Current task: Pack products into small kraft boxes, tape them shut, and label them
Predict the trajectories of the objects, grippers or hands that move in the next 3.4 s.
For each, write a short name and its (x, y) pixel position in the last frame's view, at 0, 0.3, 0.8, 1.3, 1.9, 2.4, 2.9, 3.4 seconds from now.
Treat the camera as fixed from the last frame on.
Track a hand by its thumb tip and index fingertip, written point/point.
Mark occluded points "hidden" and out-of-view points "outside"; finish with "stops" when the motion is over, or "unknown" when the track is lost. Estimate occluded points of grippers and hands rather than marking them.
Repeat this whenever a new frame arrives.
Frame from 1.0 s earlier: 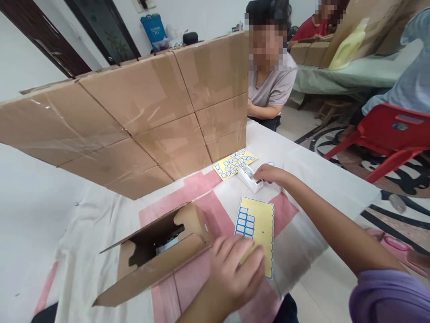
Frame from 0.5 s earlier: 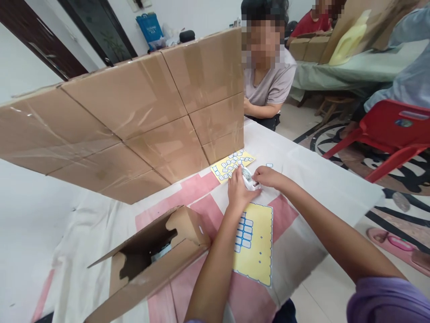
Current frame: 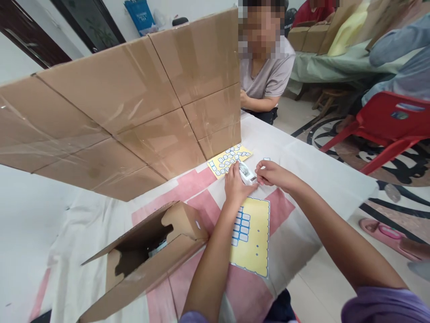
left hand: (257, 183)/(239, 161) (258, 183)/(238, 160) (252, 180)/(251, 173) (225, 174)/(227, 174) (238, 182)/(238, 167) (241, 185)/(241, 165) (240, 186)/(243, 167) (241, 185)/(248, 167)
right hand: (255, 174)/(257, 170) (254, 175)/(257, 171) (253, 174)/(255, 171) (249, 165)/(251, 174) (248, 173)/(250, 174) (252, 176)/(255, 179) (260, 189)/(263, 193) (260, 191)/(264, 196)

